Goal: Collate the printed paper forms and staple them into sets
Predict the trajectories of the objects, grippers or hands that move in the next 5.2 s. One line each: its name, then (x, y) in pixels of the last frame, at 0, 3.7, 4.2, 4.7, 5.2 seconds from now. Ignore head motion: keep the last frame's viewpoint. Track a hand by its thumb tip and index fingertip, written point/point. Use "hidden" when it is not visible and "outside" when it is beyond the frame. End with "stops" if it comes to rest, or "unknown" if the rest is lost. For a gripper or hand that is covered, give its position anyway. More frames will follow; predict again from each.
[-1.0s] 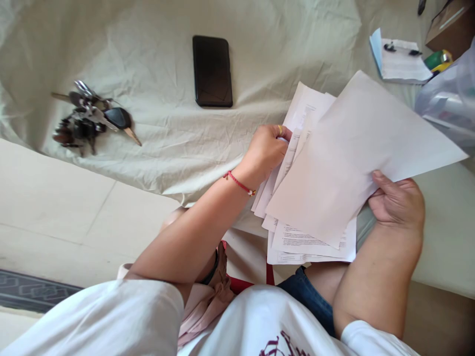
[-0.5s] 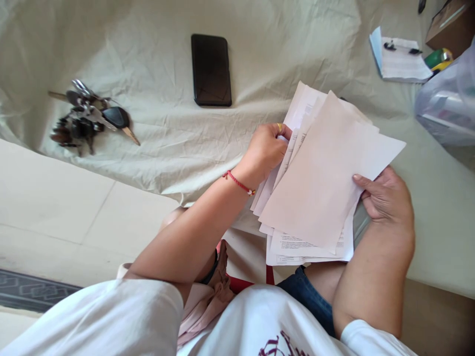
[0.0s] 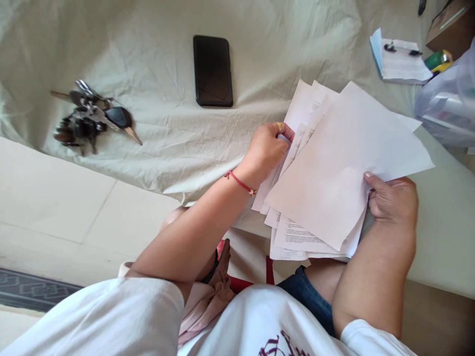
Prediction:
stack of white printed paper forms: (335, 170) (357, 163) (353, 157) (354, 157) (360, 167)
left hand: (290, 151)/(294, 145) (296, 150)/(291, 146) (311, 136)/(296, 149) (299, 152)/(300, 150) (294, 140)/(294, 148)

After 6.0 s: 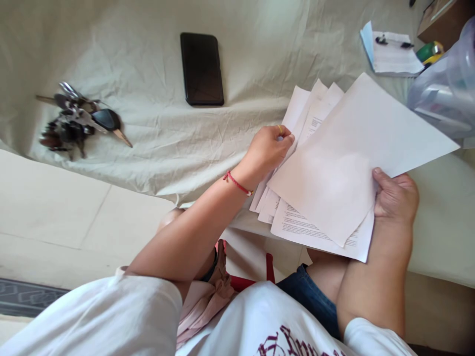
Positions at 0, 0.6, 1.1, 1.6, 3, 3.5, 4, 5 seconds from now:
stack of white printed paper forms: (345, 166) (341, 160) (343, 168) (323, 180) (349, 170) (348, 166) (342, 171) (312, 173)
left hand: (291, 139)/(292, 147) (293, 140)/(291, 147) (293, 130)/(284, 145) (292, 158)/(297, 151) (301, 166)/(297, 159) (295, 147)/(292, 157) (306, 145)/(298, 156) unknown
right hand: (369, 171)/(378, 162) (366, 170)/(381, 162) (383, 173)/(394, 167) (354, 175)/(361, 166) (371, 170)/(377, 162) (373, 170)/(380, 162) (366, 168)/(372, 162) (336, 163)/(354, 157)

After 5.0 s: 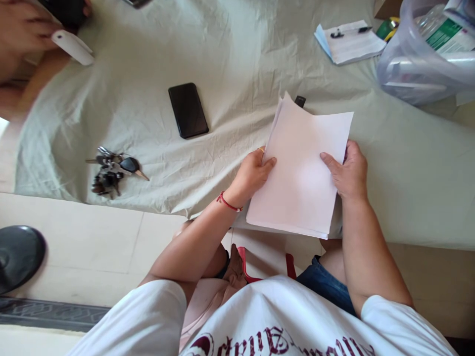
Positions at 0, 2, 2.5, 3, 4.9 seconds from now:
stack of white printed paper forms: (299, 168) (336, 76) (317, 110) (301, 177) (315, 172)
right hand: (317, 154)/(333, 145) (325, 158)/(331, 140) (343, 150)/(338, 144) (343, 159)/(340, 160) (351, 155)/(349, 147)

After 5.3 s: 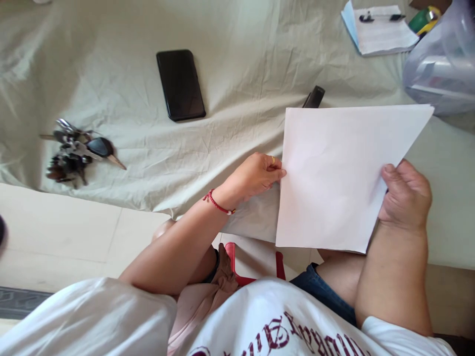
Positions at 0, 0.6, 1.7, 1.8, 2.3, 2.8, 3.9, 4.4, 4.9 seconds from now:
stack of white printed paper forms: (335, 176) (342, 173) (326, 184) (327, 185) (323, 188) (319, 202) (315, 210) (309, 215) (310, 219)
left hand: (286, 174)/(281, 180) (302, 190)/(290, 192) (283, 151)/(279, 164) (279, 154)/(278, 165) (279, 155)/(276, 165) (284, 163)/(278, 174) (286, 167)/(285, 176) stops

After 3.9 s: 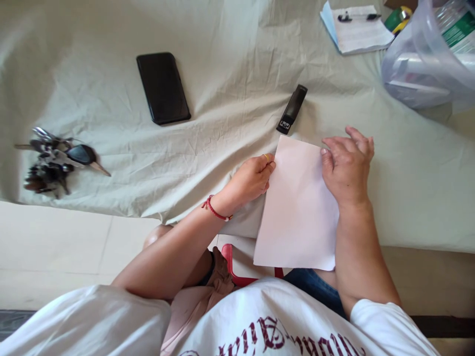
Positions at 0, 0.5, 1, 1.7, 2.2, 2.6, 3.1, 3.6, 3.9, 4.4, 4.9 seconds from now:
stack of white printed paper forms: (303, 206) (299, 210) (300, 215) (299, 216) (300, 217) (299, 216) (297, 215) (294, 214) stops
black stapler: (292, 110) (292, 110) (292, 110) (292, 110) (292, 110) (292, 110) (292, 110) (289, 120) (288, 129) (286, 134) (285, 135)
left hand: (273, 165)/(272, 174) (275, 165)/(273, 176) (274, 165)/(273, 177) (273, 165)/(268, 176) (273, 165)/(267, 176) (273, 166)/(267, 175) (268, 165)/(266, 173) (264, 167)/(261, 170) (266, 166)/(264, 172) (266, 166)/(266, 173) (269, 169)/(268, 170)
right hand: (323, 151)/(316, 143) (306, 150)/(297, 143) (301, 151)/(293, 155) (291, 154)/(280, 151) (287, 157)/(277, 152) (286, 155)/(280, 159) (286, 145)/(280, 148) (288, 125)/(272, 118) (293, 140)/(269, 133) (290, 150)/(266, 141) (288, 152)/(267, 144)

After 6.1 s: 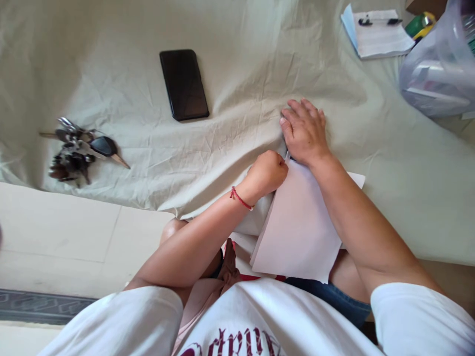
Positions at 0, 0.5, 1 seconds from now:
stack of white printed paper forms: (303, 221) (297, 221) (316, 190)
left hand: (279, 170)/(279, 173) (282, 172)/(278, 175) (292, 154)/(279, 155)
right hand: (278, 120)/(275, 108) (284, 104)/(278, 106) (450, 127)/(388, 136)

